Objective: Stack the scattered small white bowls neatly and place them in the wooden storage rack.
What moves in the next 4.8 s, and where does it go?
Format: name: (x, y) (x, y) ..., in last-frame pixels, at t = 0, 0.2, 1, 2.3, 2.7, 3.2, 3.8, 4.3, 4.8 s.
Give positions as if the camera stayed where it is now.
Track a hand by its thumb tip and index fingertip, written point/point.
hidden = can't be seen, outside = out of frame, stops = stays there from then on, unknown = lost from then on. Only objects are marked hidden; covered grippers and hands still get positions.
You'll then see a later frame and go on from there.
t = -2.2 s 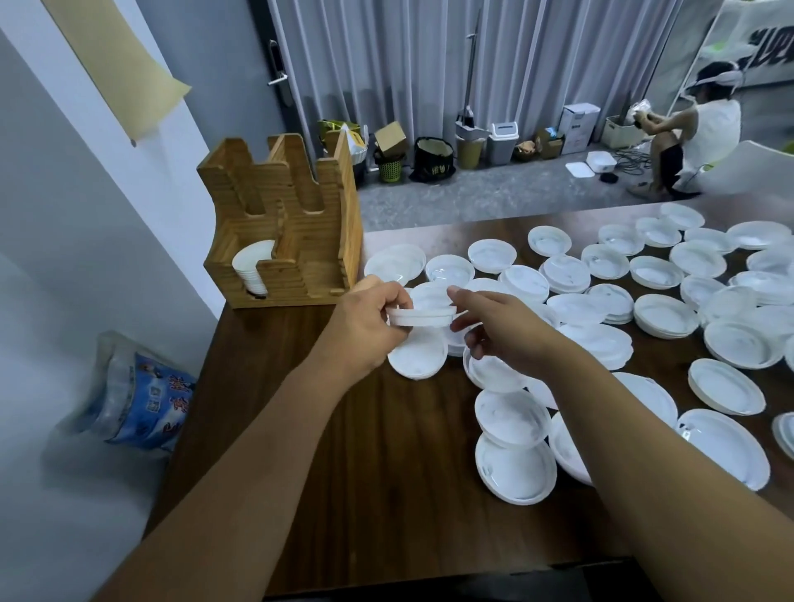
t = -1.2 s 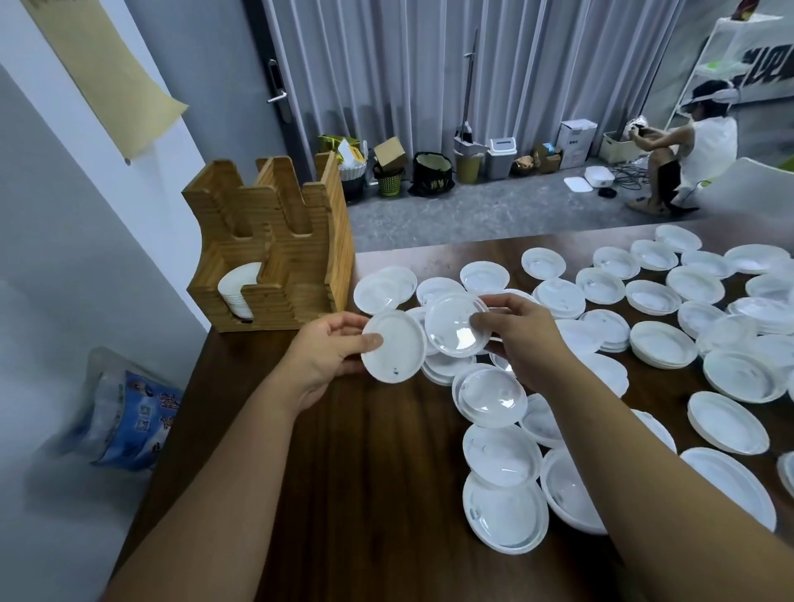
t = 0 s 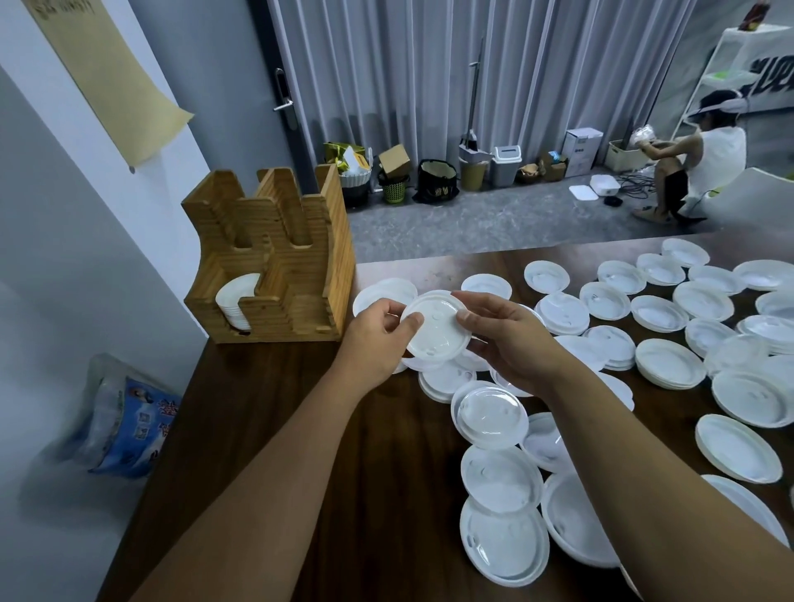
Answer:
small white plastic lid stack: (439, 324) (442, 322) (435, 316) (458, 301) (473, 298) (464, 317) (448, 319) (447, 314) (444, 308)
small white plastic lid: (434, 328) (439, 325) (434, 316) (458, 301) (473, 298) (464, 317) hidden hidden hidden
small white plastic lid: (422, 361) (422, 361) (422, 361) (422, 341) (408, 332) (424, 298) (443, 313) (445, 308) (441, 302)
left hand: (416, 310)/(408, 312) (428, 325)/(419, 311) (426, 322)/(416, 297) (405, 334)/(394, 332) (392, 321)/(387, 315) (411, 289)/(409, 277) (427, 299)/(416, 299) (427, 315)/(419, 285) (429, 306)/(419, 284)
right hand: (458, 314)/(446, 296) (464, 306)/(453, 295) (454, 298)/(452, 290) (472, 311)/(479, 290) (485, 309)/(496, 287) (474, 311)/(464, 294) (467, 297)/(445, 293) (476, 293)/(464, 293) (469, 302)/(463, 290)

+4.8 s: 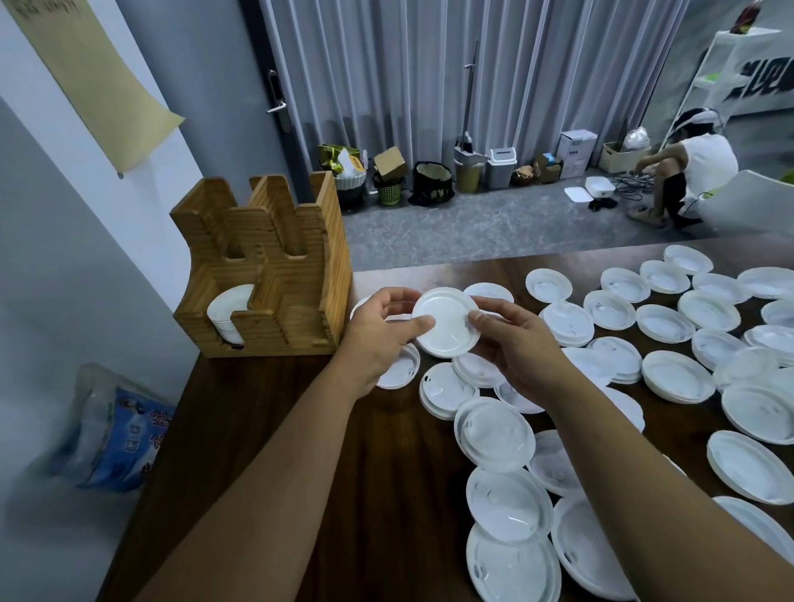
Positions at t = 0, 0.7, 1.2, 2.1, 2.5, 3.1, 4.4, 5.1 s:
small white plastic lid stack: (445, 321) (459, 317) (450, 318) (442, 326) (454, 323) (470, 310) (444, 325) (438, 328)
small white plastic lid: (397, 366) (389, 383) (402, 327) (444, 324) (456, 318) (476, 304) hidden hidden
small white plastic lid: (362, 310) (362, 310) (362, 310) (362, 310) (362, 310) (390, 338) (443, 321) (434, 334)
left hand: (430, 321)/(419, 297) (369, 370)/(352, 351) (398, 318)/(392, 319) (419, 304)/(406, 309) (420, 306)/(420, 298) (394, 357)/(380, 355) (405, 314)/(397, 306) (415, 313)/(411, 296)
right hand: (471, 316)/(465, 302) (484, 312)/(479, 301) (478, 309)/(471, 300) (476, 321)/(461, 307) (480, 318)/(468, 301) (501, 306)/(495, 289) (473, 318)/(460, 303) (465, 315)/(452, 308)

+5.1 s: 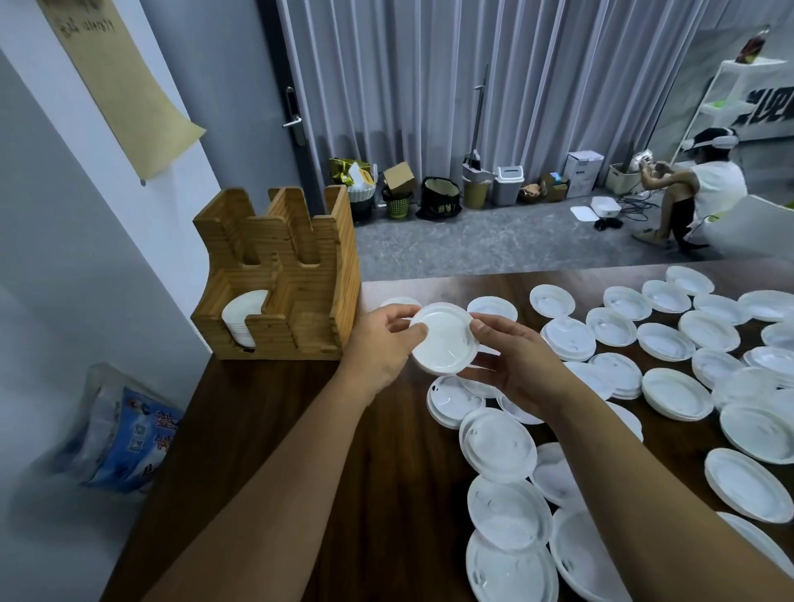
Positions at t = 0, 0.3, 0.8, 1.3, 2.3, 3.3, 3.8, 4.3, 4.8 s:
small white plastic lid stack: (444, 338) (416, 355) (338, 325) (249, 300) (239, 296) (252, 298) stops
small white plastic lid: (444, 338) (415, 356) (333, 326) (242, 300) (237, 295) (248, 297) stops
left hand: (422, 323)/(420, 306) (400, 337)/(404, 319) (325, 328)/(324, 325) (233, 311)/(229, 312) (232, 306)/(215, 323) (247, 295)/(266, 299) (235, 320)/(257, 306) (239, 318)/(252, 298) (242, 322)/(261, 307)
right hand: (470, 326)/(458, 318) (440, 332)/(428, 332) (365, 333)/(359, 326) (265, 316)/(282, 313) (289, 329)/(283, 313) (297, 333)/(284, 324) stops

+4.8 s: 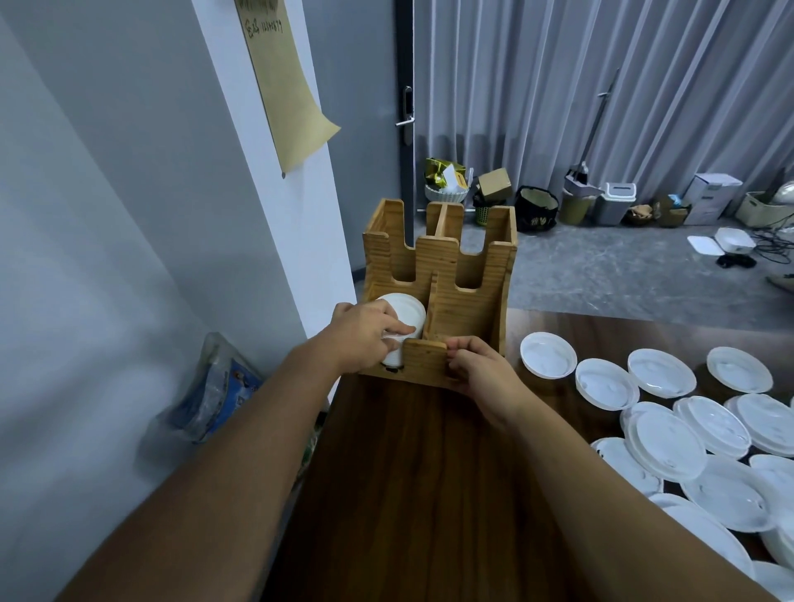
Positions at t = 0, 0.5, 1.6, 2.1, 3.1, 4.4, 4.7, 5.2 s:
small white plastic lid: hidden hidden (623, 470) (586, 439) (727, 421) (670, 422) (684, 422) (667, 417)
small white plastic lid: hidden hidden (679, 448) (679, 448) (630, 445) (633, 376) (651, 402) (658, 414)
left hand: (392, 338)/(409, 324) (378, 300)/(397, 286) (613, 450)/(584, 429) (591, 451)/(563, 408) (649, 458)/(591, 418) (617, 405)/(618, 396) (636, 409)/(637, 409) (639, 413)/(629, 376)
right hand: (451, 360)/(437, 350) (452, 366)/(442, 348) (725, 466)/(706, 445) (717, 450)/(701, 437) (765, 427)/(767, 418) (708, 420)/(701, 409) (717, 419)/(711, 408) (716, 415)/(699, 400)

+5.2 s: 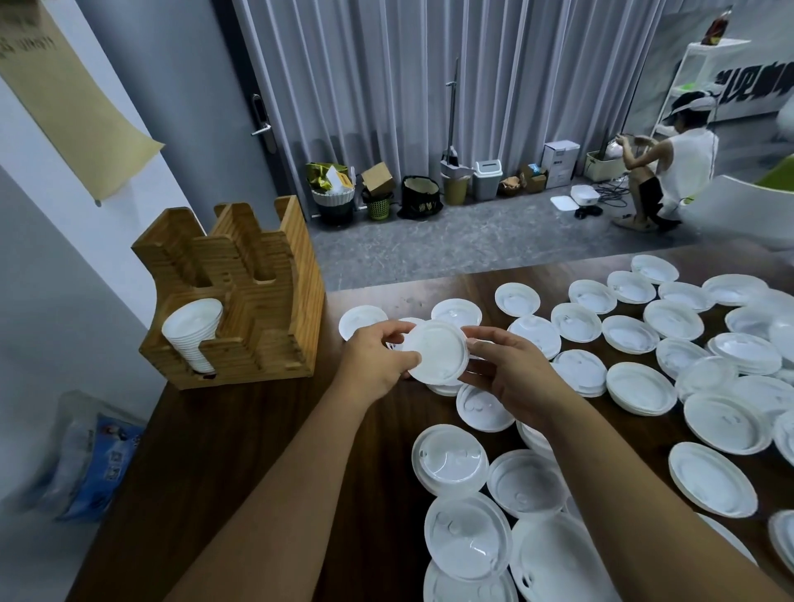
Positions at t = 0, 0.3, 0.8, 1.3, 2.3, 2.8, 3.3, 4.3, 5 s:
small white plastic lid: (438, 353) (440, 352) (442, 344) (458, 336) (451, 336) (447, 339) (449, 339) (439, 347) (461, 324)
small white plastic lid: (434, 353) (440, 352) (442, 344) (458, 336) (452, 336) (447, 339) (449, 339) hidden hidden
small white plastic lid: (362, 323) (362, 323) (362, 323) (365, 325) (376, 386) (377, 397) (394, 391) (432, 346) (462, 324)
left hand: (417, 356)/(410, 326) (419, 334)/(410, 326) (432, 350)/(415, 325) (364, 341)/(368, 330) (350, 381)/(339, 392) (360, 384)/(355, 380) (384, 407)/(360, 415) (421, 321)/(415, 312) (385, 303)/(383, 305)
right hand: (467, 340)/(457, 332) (466, 346)/(457, 331) (467, 344)/(462, 325) (482, 332)/(479, 318) (478, 330)/(475, 316) (474, 333)/(470, 321) (473, 332)/(471, 320) (464, 333)/(449, 326) (491, 322)/(485, 307)

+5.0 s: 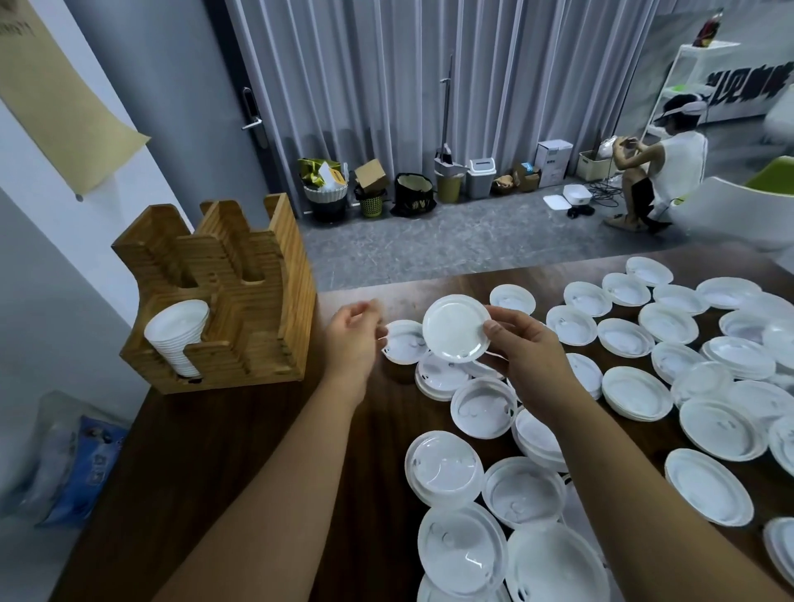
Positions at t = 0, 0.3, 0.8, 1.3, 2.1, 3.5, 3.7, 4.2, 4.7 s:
small white plastic lid: (404, 341) (405, 341) (395, 359) (395, 366) (395, 366) (451, 337) (456, 332) (463, 343) (464, 333)
left hand: (379, 305)/(376, 307) (393, 337)/(374, 337) (380, 331)/(374, 316) (439, 347)/(432, 313) (405, 293)/(409, 305) (430, 331)/(415, 331) (434, 333)/(415, 319) (440, 345)/(420, 333) (431, 456)/(421, 421)

